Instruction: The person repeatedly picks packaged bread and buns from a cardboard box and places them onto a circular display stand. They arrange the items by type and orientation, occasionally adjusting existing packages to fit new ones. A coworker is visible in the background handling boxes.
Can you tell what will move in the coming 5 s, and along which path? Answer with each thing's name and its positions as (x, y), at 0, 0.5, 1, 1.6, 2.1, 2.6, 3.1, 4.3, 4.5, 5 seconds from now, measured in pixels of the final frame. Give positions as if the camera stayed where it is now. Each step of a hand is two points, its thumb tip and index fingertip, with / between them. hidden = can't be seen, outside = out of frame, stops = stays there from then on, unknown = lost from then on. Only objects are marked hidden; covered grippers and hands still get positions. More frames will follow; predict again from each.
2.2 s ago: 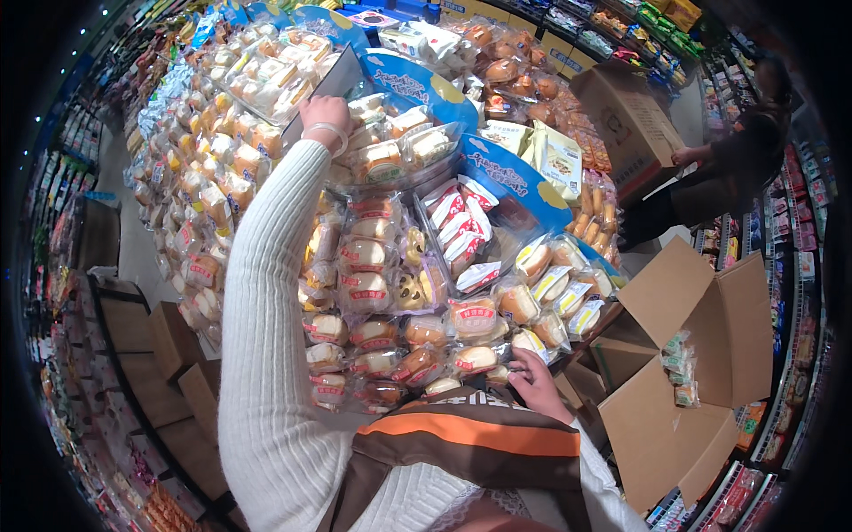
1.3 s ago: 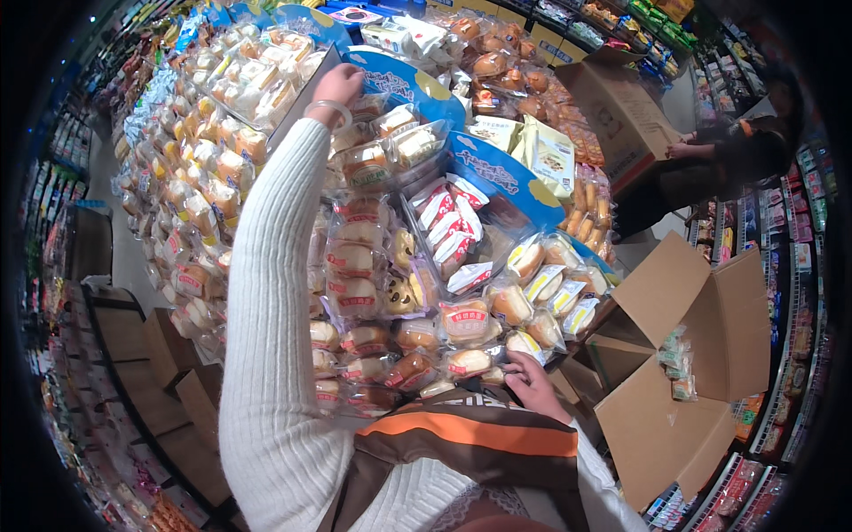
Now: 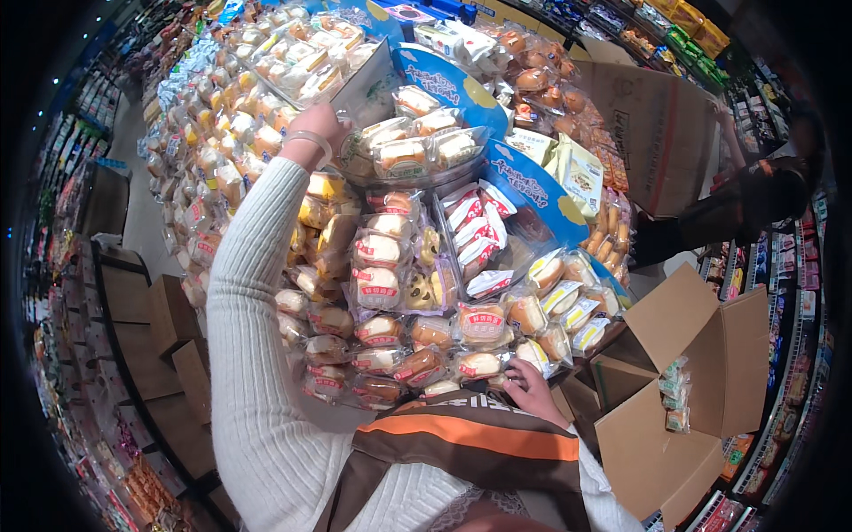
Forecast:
green-label wrapped bread: hidden hidden hidden hidden (656, 452) (656, 452) (638, 436) (545, 417) (545, 406) (413, 279)
green-label wrapped bread: hidden hidden hidden hidden (648, 385) (648, 385) (648, 385) (629, 364) (647, 370) (668, 419)
clear-wrapped sandwich bread: (343, 136) (358, 101) (386, 120) (386, 126) hidden hidden hidden hidden hidden hidden
left hand: (348, 126)/(331, 123) (349, 115)/(341, 97) (401, 116)/(382, 90) (396, 104)/(380, 87) (384, 127)/(380, 101) (370, 322)/(372, 299) (467, 415)/(477, 406) (555, 431)/(552, 403) (547, 424)/(546, 393) (406, 309)/(397, 263)
right hand: (504, 384)/(509, 362) (506, 383)/(509, 362) (506, 384)/(510, 363) (504, 386)/(508, 362) (491, 389)/(498, 359) (700, 433)/(713, 422) (632, 445)/(640, 437) (626, 386)/(644, 365) (644, 392)/(653, 365) (660, 427)/(687, 404)

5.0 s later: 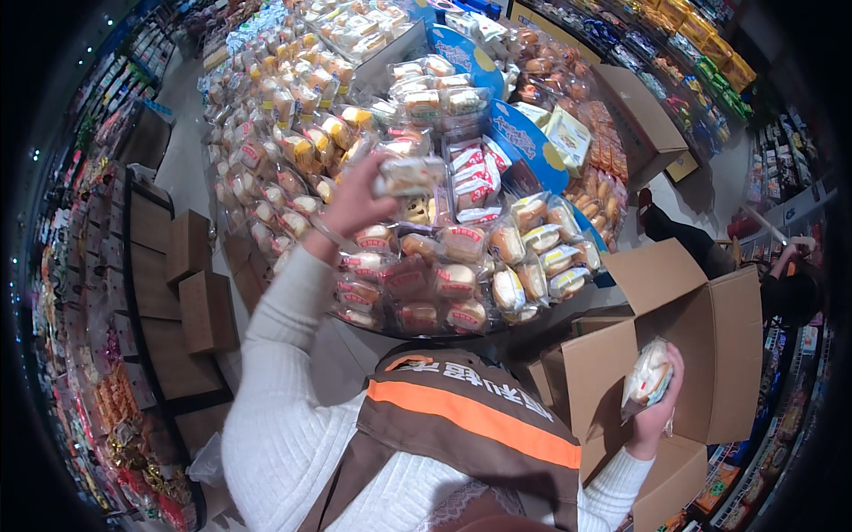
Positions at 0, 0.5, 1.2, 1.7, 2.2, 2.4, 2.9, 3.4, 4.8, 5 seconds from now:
green-label wrapped bread: (409, 176) (388, 103) (391, 98) (391, 98) (391, 98) (391, 98) (391, 98) (391, 98) hidden hidden
green-label wrapped bread: (647, 378) (565, 335) (481, 265) (400, 155) (375, 89) (377, 90) (379, 99) (379, 95) (384, 97) (389, 94)
left hand: (398, 195)/(398, 158) (388, 89)/(399, 86) (366, 100)/(371, 67) (372, 153)/(397, 131) (374, 86)/(386, 78) (375, 90)/(391, 81) (377, 107)/(386, 89) (386, 104)/(385, 84) (393, 112)/(402, 86) (393, 111)/(405, 83)
right hand: (636, 379)/(666, 353) (543, 334)/(580, 298) (467, 272)/(480, 219) (428, 260)/(431, 208) (460, 298)/(481, 258) (457, 301)/(476, 261) (472, 314)/(497, 279) (466, 314)/(490, 279) (469, 321)/(487, 293) (471, 320)/(489, 294)

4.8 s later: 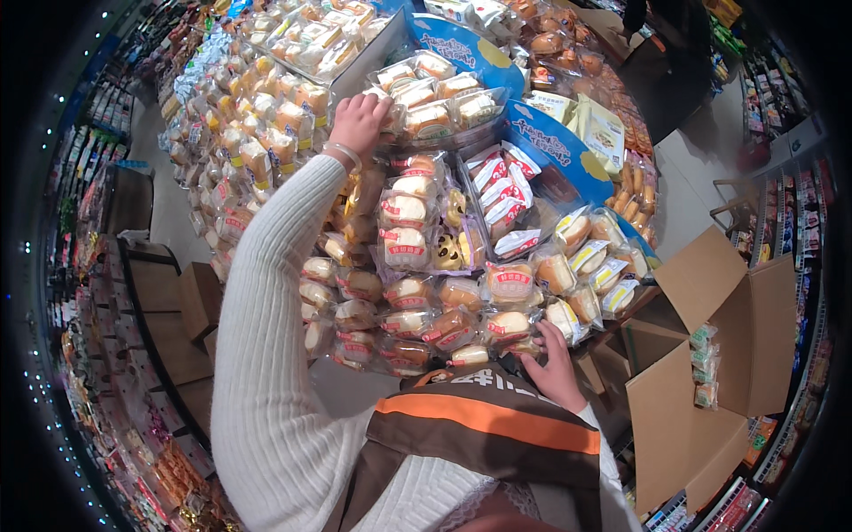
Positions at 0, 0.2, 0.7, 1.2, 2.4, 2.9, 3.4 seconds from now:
left hand: (388, 133)/(391, 100) (387, 131)/(394, 95) (364, 128)/(393, 92) (386, 134)/(394, 90) (397, 92)/(383, 71) (473, 358)/(487, 347) (610, 387)/(610, 388)
right hand: (525, 359)/(539, 326) (527, 358)/(541, 325) (528, 356)/(541, 325) (529, 353)/(543, 320) (533, 370)/(550, 337) (571, 411)/(577, 382) (648, 449)/(644, 433)

